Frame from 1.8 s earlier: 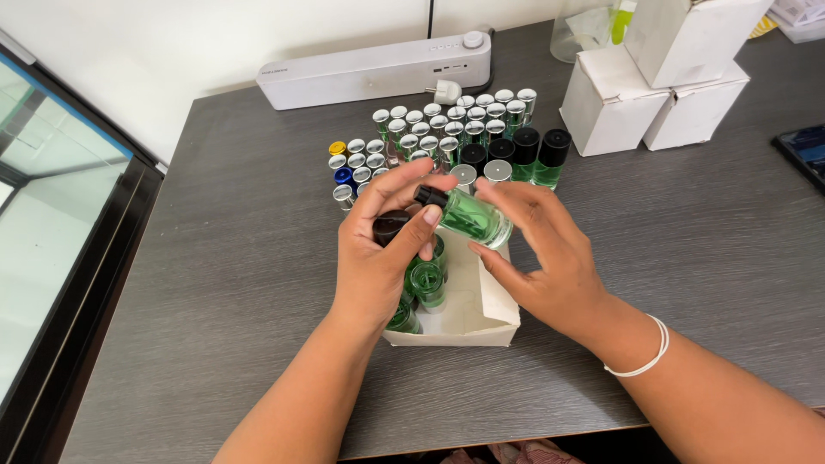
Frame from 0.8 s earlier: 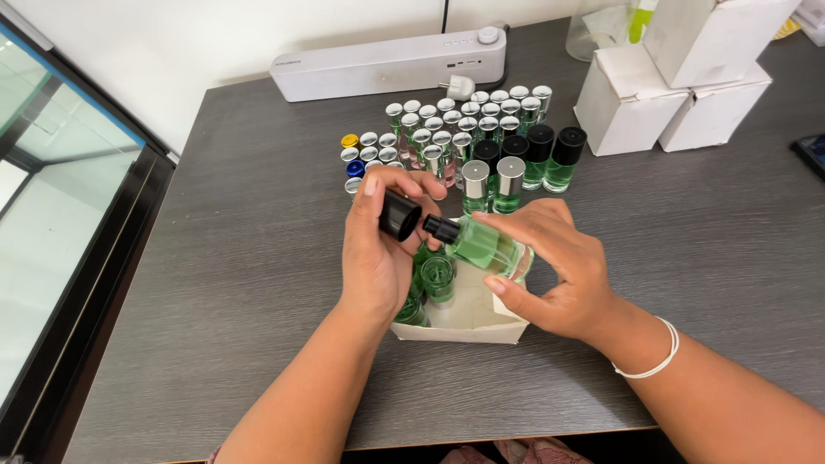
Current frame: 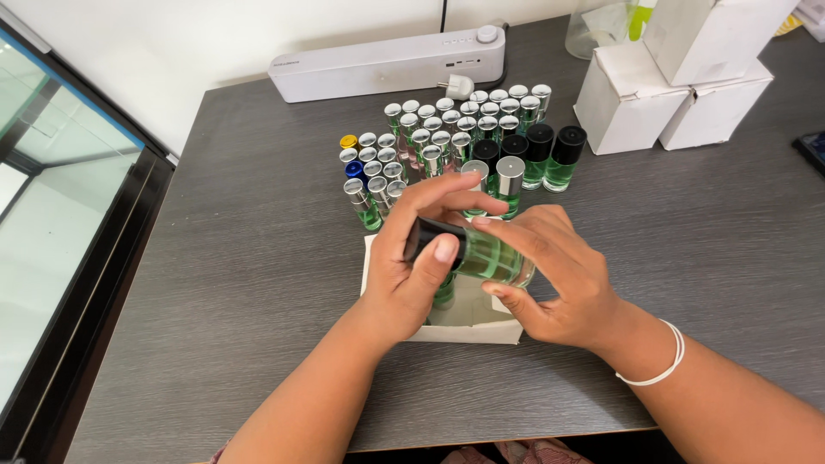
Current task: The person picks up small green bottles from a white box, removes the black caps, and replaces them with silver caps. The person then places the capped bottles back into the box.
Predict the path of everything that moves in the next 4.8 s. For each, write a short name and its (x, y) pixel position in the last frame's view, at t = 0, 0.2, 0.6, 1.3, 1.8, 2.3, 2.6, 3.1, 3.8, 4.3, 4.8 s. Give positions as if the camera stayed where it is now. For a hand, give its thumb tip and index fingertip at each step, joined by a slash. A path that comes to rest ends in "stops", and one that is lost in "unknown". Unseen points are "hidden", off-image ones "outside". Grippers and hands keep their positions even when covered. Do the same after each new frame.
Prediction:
green glass bottle with black sprayer: (491, 256) (498, 260) (497, 276) (439, 315) stops
black bottle cap: (437, 244) (438, 242) (459, 306) hidden hidden hidden hidden hidden hidden hidden hidden
green glass bottle with silver sprayer: (508, 202) (508, 202) (508, 202) (508, 202) (508, 202) (508, 202) (508, 202) (508, 202) (508, 202) (506, 206) (529, 205)
silver bottle cap: (511, 174) (511, 174) (511, 174) (511, 174) (511, 174) (511, 174) (511, 174) (511, 174) (511, 174) (519, 184) (547, 173)
left hand: (449, 239)/(475, 180) (446, 241)/(478, 181) (329, 213)/(399, 159) (365, 209)/(434, 186) (373, 208)/(439, 188) (382, 202)/(451, 198) (381, 201)/(450, 200) (389, 202)/(453, 201) stops
right hand: (490, 287)/(481, 229) (494, 283)/(493, 226) (488, 292)/(485, 257) (457, 325)/(460, 300) (445, 365)/(486, 330) (453, 352)/(482, 323) (465, 354)/(496, 322) (499, 251)/(538, 276) (549, 174)/(530, 164) (524, 201)/(520, 176) (542, 187)/(559, 163)

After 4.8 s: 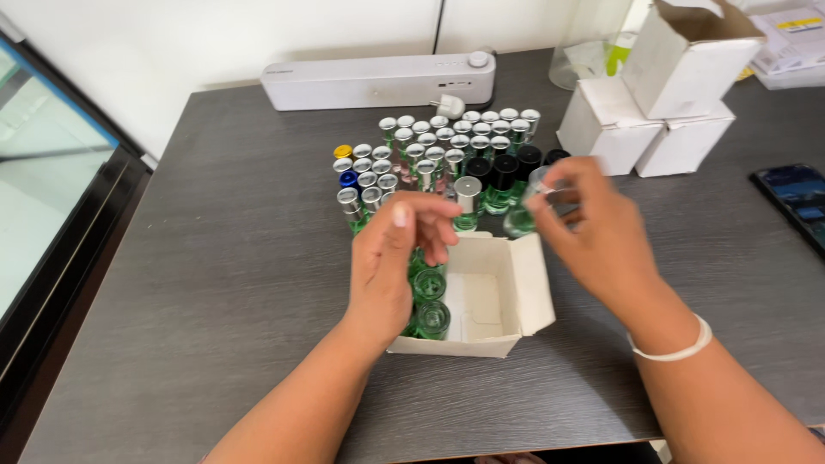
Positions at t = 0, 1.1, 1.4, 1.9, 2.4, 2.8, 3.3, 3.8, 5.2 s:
green glass bottle with silver sprayer: (521, 218) (512, 304) (511, 312) (491, 279) (485, 271) (480, 277) (475, 281) (481, 273) (490, 271)
silver bottle cap: (540, 188) (515, 252) (509, 254) (474, 229) (469, 222) (471, 230) (461, 235) (468, 221) (471, 226)
left hand: (396, 208)/(455, 212) (507, 317)/(514, 227) (505, 288)/(516, 242) (466, 244)/(477, 218) (466, 238)/(475, 221) (471, 245)/(475, 228) (471, 249)/(467, 218) (469, 243)/(464, 161) (467, 247)/(480, 172)
right hand: (537, 200)/(553, 179) (509, 286)/(493, 189) (521, 279)/(505, 181) (494, 295)/(477, 204) (480, 292)/(458, 224) (468, 302)/(466, 224) (463, 310)/(465, 237) (476, 296)/(463, 230) (497, 283)/(488, 235)

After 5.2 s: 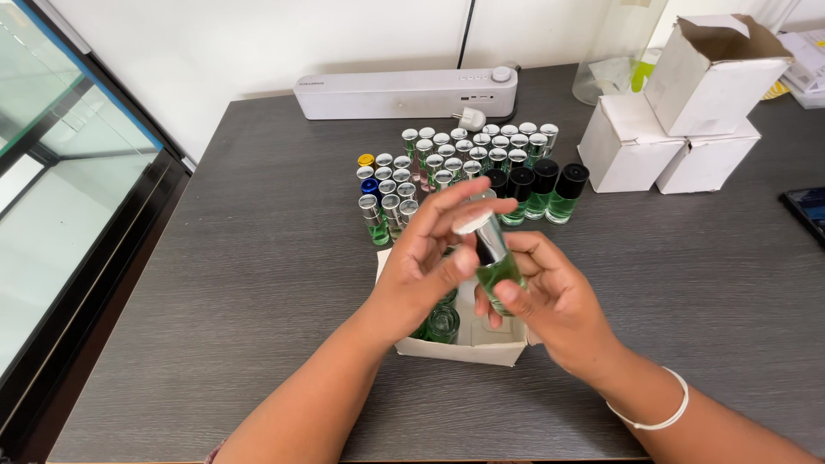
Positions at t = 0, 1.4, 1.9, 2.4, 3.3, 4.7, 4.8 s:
green glass bottle with silver sprayer: (500, 280) (485, 295) (485, 301) (483, 296) (488, 291) (490, 283) (491, 281)
silver bottle cap: (482, 236) (474, 242) (469, 249) (466, 244) (470, 237) (472, 232) (473, 229)
left hand: (470, 253)/(488, 184) (463, 242)/(514, 234) (492, 275)/(496, 232) (486, 270)/(500, 217) (475, 256)/(480, 230) (462, 242)/(467, 188) (469, 244)/(463, 192)
right hand: (503, 290)/(497, 244) (502, 292)/(459, 251) (493, 302)/(464, 267) (492, 296)/(467, 267) (493, 292)/(464, 260) (496, 284)/(468, 263) (499, 282)/(467, 256)

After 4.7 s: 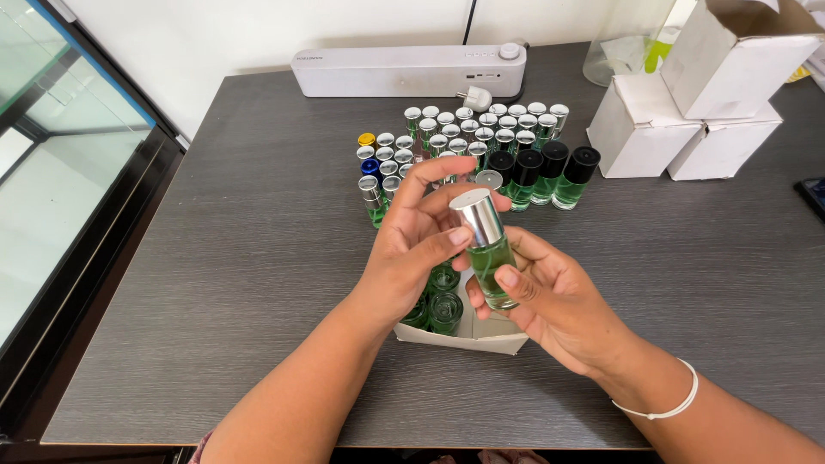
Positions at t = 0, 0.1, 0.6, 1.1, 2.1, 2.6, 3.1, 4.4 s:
silver bottle cap: (477, 217) (479, 213) (482, 216) (475, 215) (441, 193) (455, 221) (464, 221) (449, 223)
left hand: (467, 228)/(473, 169) (475, 229)/(469, 173) (475, 232)/(480, 163) (489, 233)/(476, 179) (430, 200)/(445, 162) (479, 225)/(495, 201) (485, 223)/(505, 215) (476, 217)/(496, 214)
right hand: (502, 273)/(471, 249) (505, 270)/(470, 242) (504, 269)/(470, 238) (503, 272)/(471, 246) (502, 273)/(473, 241) (505, 269)/(474, 233) (503, 273)/(476, 238) (506, 281)/(471, 242)

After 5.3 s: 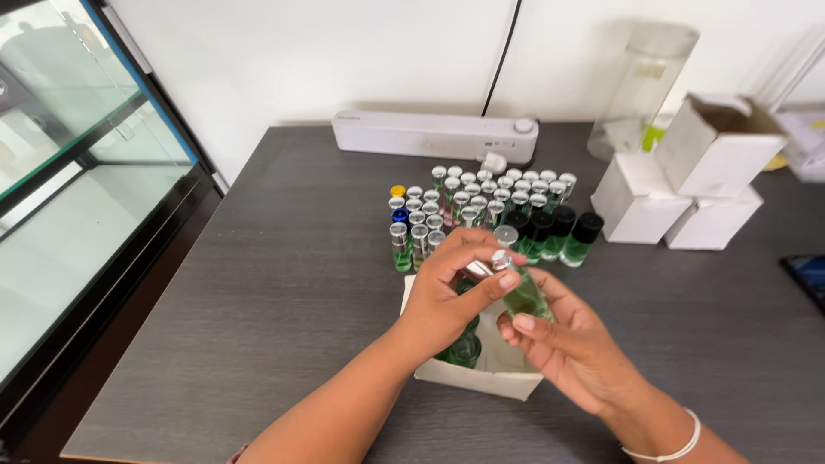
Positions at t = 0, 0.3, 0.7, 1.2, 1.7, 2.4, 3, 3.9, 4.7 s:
green glass bottle with silver sprayer: (523, 296) (520, 306) (524, 305) (517, 297) (518, 314) (555, 282) (541, 223) (535, 223) (533, 223)
silver bottle cap: (477, 269) (481, 276) (481, 274) (476, 266) (478, 277) (520, 235) (500, 185) (489, 188) (475, 185)
left hand: (514, 277)/(522, 262) (518, 279)/(527, 270) (517, 277)/(521, 264) (512, 267)/(517, 261) (520, 277)/(528, 278) (570, 241)/(575, 234) (548, 190)/(560, 189) (546, 196)/(544, 190) (516, 194)/(528, 170)
right hand: (515, 323)/(510, 274) (530, 309)/(499, 285) (545, 294)/(497, 279) (540, 295)/(504, 288) (531, 331)/(503, 316) (548, 313)/(506, 228) (551, 225)/(498, 182) (528, 251)/(504, 187) (549, 258)/(516, 181)

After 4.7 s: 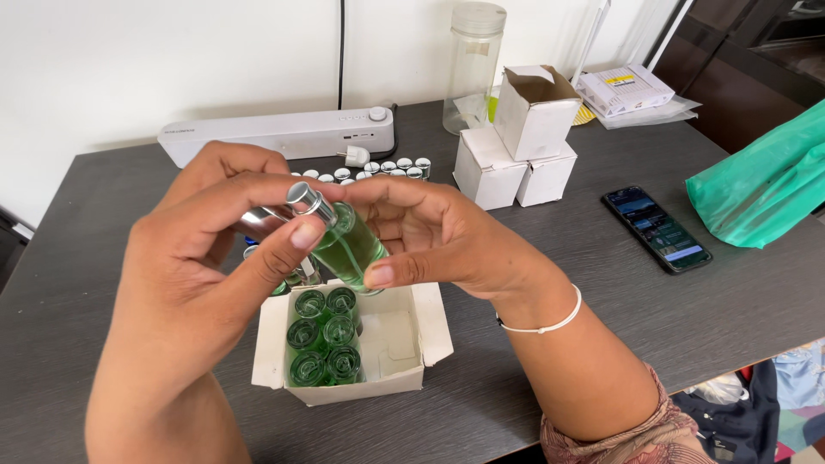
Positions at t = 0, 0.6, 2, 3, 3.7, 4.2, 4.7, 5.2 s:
green glass bottle with silver sprayer: (346, 246) (350, 253) (357, 256) (370, 245) (378, 268) (386, 269) (393, 283) (372, 258)
silver bottle cap: (262, 222) (295, 222) (274, 230) (277, 226) (306, 241) (308, 255) (303, 259) (301, 243)
left hand: (313, 222)/(324, 191) (343, 223)/(354, 201) (328, 240)/(349, 221) (338, 235)/(344, 213) (360, 260)/(370, 217) (371, 270)/(385, 242) (362, 281)/(373, 254) (361, 256)/(366, 244)
right hand: (370, 280)/(327, 200) (339, 299)/(317, 203) (365, 282)/(325, 270) (368, 274)/(344, 257) (396, 282)/(359, 246) (385, 313)/(324, 241) (403, 271)/(364, 303) (384, 272)/(351, 263)

